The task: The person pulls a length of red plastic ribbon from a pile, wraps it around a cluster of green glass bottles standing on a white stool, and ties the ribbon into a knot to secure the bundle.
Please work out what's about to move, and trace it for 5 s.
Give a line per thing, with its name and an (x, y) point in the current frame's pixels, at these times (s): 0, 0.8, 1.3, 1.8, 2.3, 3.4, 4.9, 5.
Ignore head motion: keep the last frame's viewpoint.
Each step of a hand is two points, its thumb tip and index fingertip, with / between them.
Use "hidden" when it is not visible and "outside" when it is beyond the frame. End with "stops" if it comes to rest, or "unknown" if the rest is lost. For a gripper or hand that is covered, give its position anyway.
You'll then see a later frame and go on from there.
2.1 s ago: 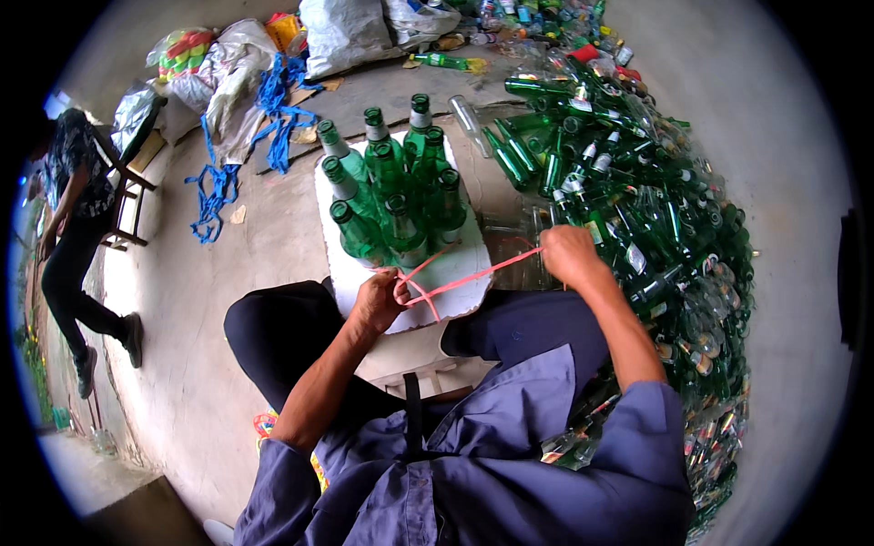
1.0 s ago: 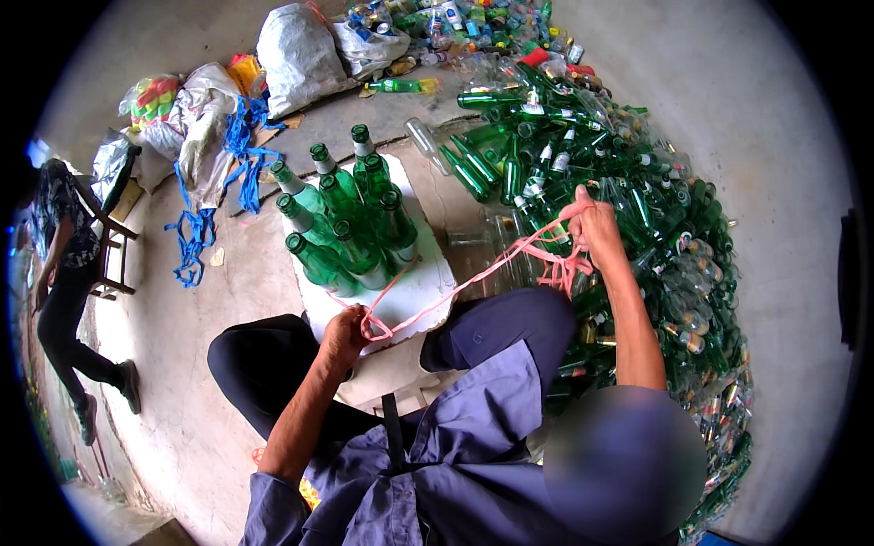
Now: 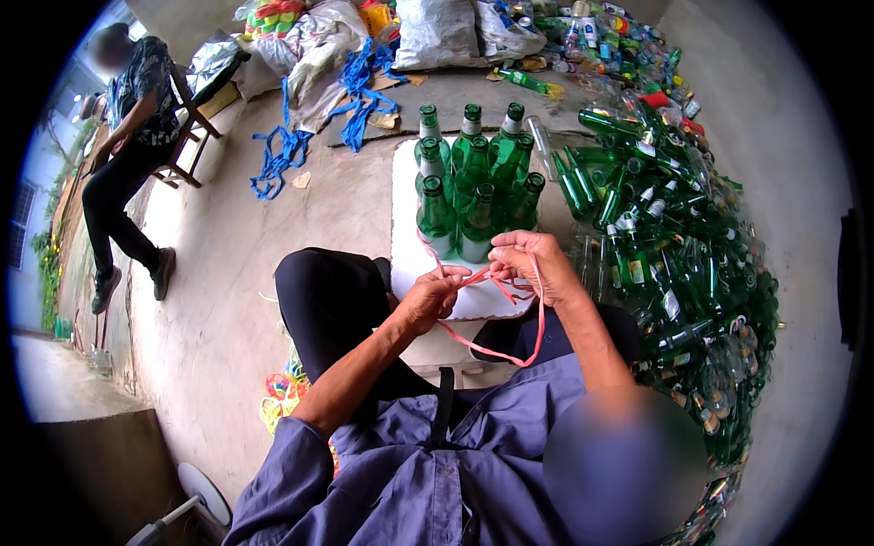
tangled red plastic ribbon: (508, 289) (476, 295) (474, 304) (475, 303) (479, 309) (464, 298) (472, 315) (472, 315)
length of red plastic ribbon: (429, 250) (497, 258) (489, 266) (485, 261) (493, 269) (502, 267) stops
left hand: (459, 273)/(464, 278) (464, 288)/(469, 290) (475, 292)/(477, 300) (469, 295)/(474, 291) (478, 306)/(483, 307) (461, 281)/(462, 286) (471, 307)/(478, 298) (472, 308)/(478, 300)
right hand: (499, 249)/(495, 246) (466, 339)/(448, 318) (488, 313)/(490, 302) (490, 310)/(486, 303) (492, 307)/(485, 311) (483, 351)/(483, 347) (491, 310)/(492, 311) (494, 310)/(495, 310)

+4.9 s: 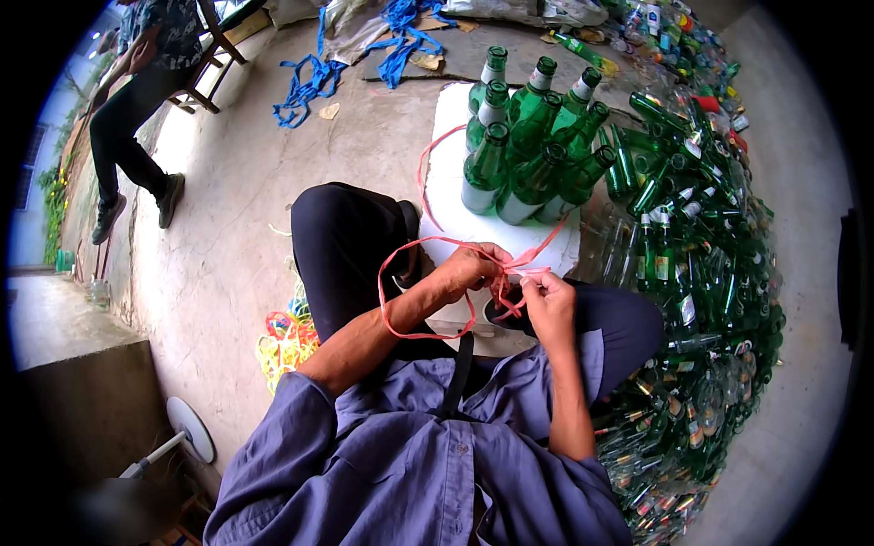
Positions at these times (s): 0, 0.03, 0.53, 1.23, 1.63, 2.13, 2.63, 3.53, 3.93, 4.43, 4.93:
tangled red plastic ribbon: (501, 280) (501, 280) (502, 282) (499, 282) (499, 288) (504, 282) (507, 280) (510, 279) (513, 283) (518, 292) (519, 292)
left hand: (501, 272)/(509, 263) (501, 272)/(509, 265) (501, 272)/(509, 271) (505, 264)/(511, 261) (506, 277)/(511, 272) (508, 272)/(513, 271) (505, 272)/(510, 271) (507, 271)/(511, 270) (508, 274)/(512, 273) (507, 294)/(511, 294) (507, 295)/(509, 294)
right hand: (524, 279)/(523, 280) (526, 280)/(527, 280) (534, 282)/(534, 281) (533, 276)/(524, 281) (545, 269)/(541, 275) (563, 265)/(562, 267) (572, 264)/(569, 267) (571, 262)/(571, 258) (564, 258)/(558, 264) (573, 251)/(566, 259) (591, 244)/(581, 247)

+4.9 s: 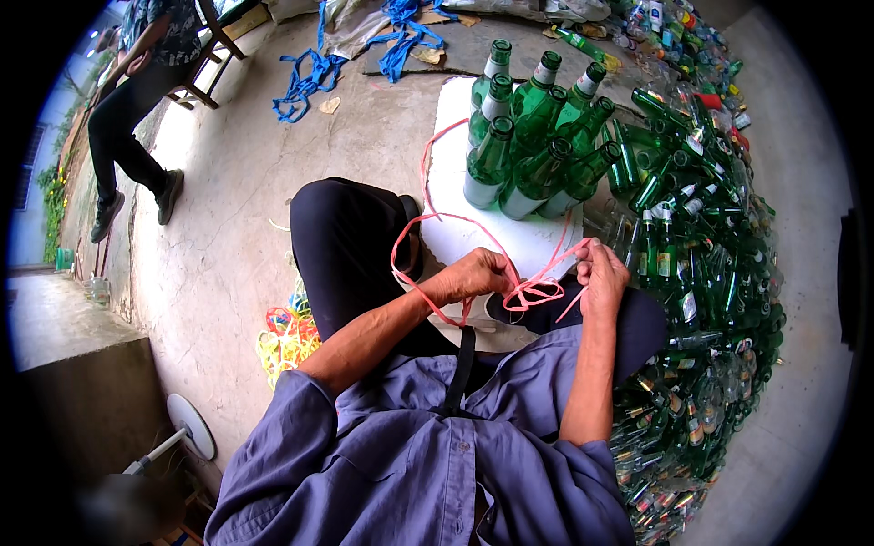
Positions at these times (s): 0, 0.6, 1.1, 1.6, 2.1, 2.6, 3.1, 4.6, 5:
tangled red plastic ribbon: (522, 288) (525, 289) (517, 277) (513, 276) (517, 270) (528, 280) (505, 286) (484, 289) (481, 275)
left hand: (510, 290)/(512, 290) (517, 286)/(520, 287) (508, 273)/(509, 273) (510, 265)/(511, 271) (490, 245)/(494, 243) (452, 273)/(450, 266) (490, 287)/(493, 284) (472, 286)/(473, 284) (474, 282)/(469, 276)
right hand: (595, 240)/(585, 243) (589, 241)/(581, 237) (562, 265)/(565, 253) (525, 279)/(527, 274) (535, 273)/(535, 277) (552, 269)/(539, 270) (516, 282)/(506, 277) (494, 291)/(494, 285) (498, 286)/(500, 279)

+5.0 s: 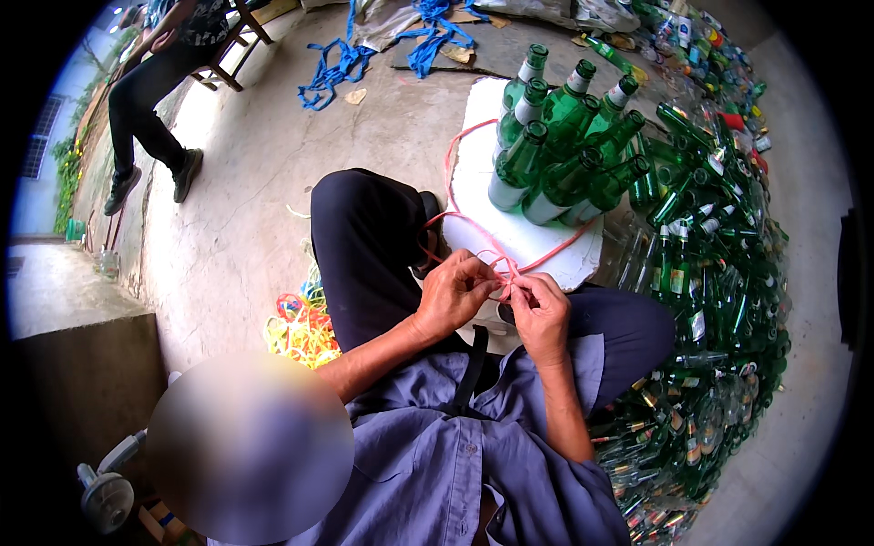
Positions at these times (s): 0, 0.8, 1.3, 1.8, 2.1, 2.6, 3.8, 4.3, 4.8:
left hand: (492, 284)/(487, 277) (496, 291)/(489, 290) (490, 293)/(488, 285) (489, 292)/(488, 274) (485, 290)/(482, 270) (491, 287)/(488, 272) (496, 283)/(492, 272) (497, 277)/(503, 266) (500, 275)/(501, 245)
right hand: (515, 290)/(518, 282) (502, 294)/(504, 285) (499, 294)/(500, 286) (496, 292)/(497, 287) (493, 292)/(495, 287) (502, 295)/(503, 285) (515, 276)/(513, 274) stops

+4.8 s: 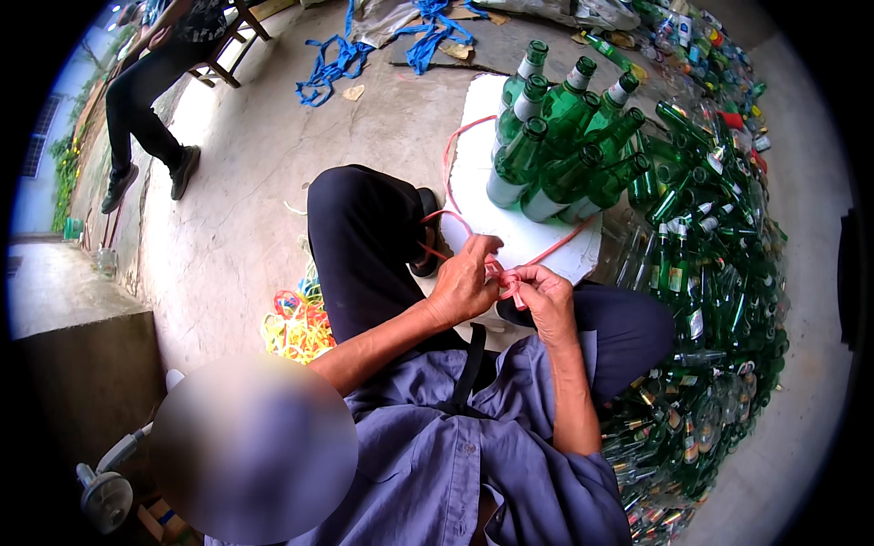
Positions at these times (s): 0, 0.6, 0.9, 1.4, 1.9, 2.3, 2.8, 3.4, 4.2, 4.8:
tangled red plastic ribbon: (504, 281) (510, 286) (510, 290) (505, 290) (513, 275) (505, 265) (491, 265) (530, 267) (662, 298) (612, 273)
length of red plastic ribbon: (559, 244) (559, 244) (559, 244) (559, 244) (559, 244) (559, 244) (559, 244) (559, 244) (559, 244) (575, 232)
left hand: (498, 273)/(499, 242) (509, 285)/(507, 272) (502, 283)/(507, 269) (500, 279)/(504, 266) (506, 274)/(503, 270) (501, 251)/(502, 275) (484, 224)/(495, 267) (494, 259)/(493, 261) (480, 179)/(481, 177) (455, 149)/(449, 142)
right hand: (516, 279)/(509, 276) (523, 282)/(515, 280) (515, 285)/(512, 286) (513, 284)/(509, 285) (538, 261)/(524, 267) (549, 255)/(527, 258) (502, 285)/(489, 291) (588, 268)/(575, 272) (717, 314)/(718, 309) (592, 221)/(597, 220)

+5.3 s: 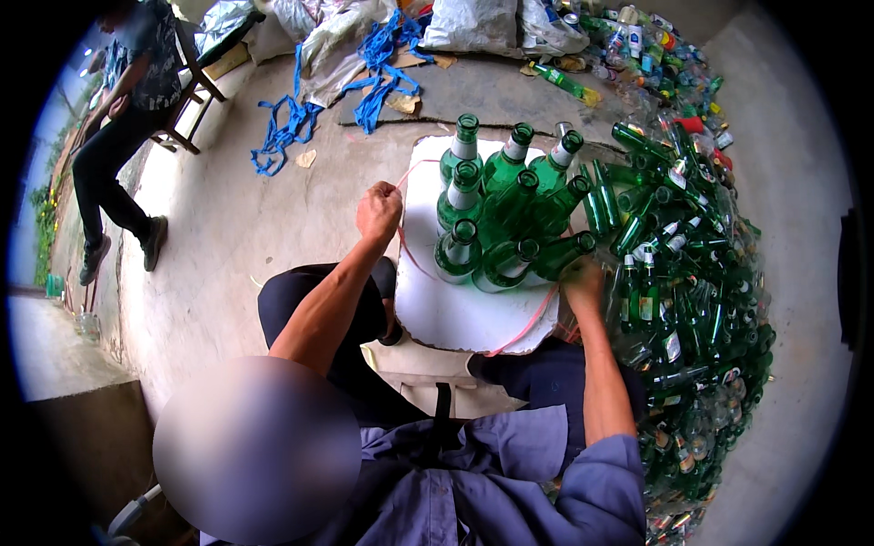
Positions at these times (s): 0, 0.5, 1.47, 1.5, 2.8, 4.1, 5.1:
length of red plastic ribbon: (537, 314) (551, 332) (501, 324) (497, 324) (468, 318) (504, 311) (494, 308)
left hand: (392, 191)/(394, 193) (388, 224)/(391, 228) (446, 286)/(448, 288) (446, 286)/(447, 288) (437, 296)/(437, 305) (422, 278)/(423, 282) (421, 297)/(421, 304)
right hand: (566, 265)/(567, 264) (563, 255)/(563, 264) (498, 313)/(488, 317) (489, 316)/(481, 320) (458, 314)/(442, 311) (447, 304)/(436, 312) (473, 309)/(467, 302)

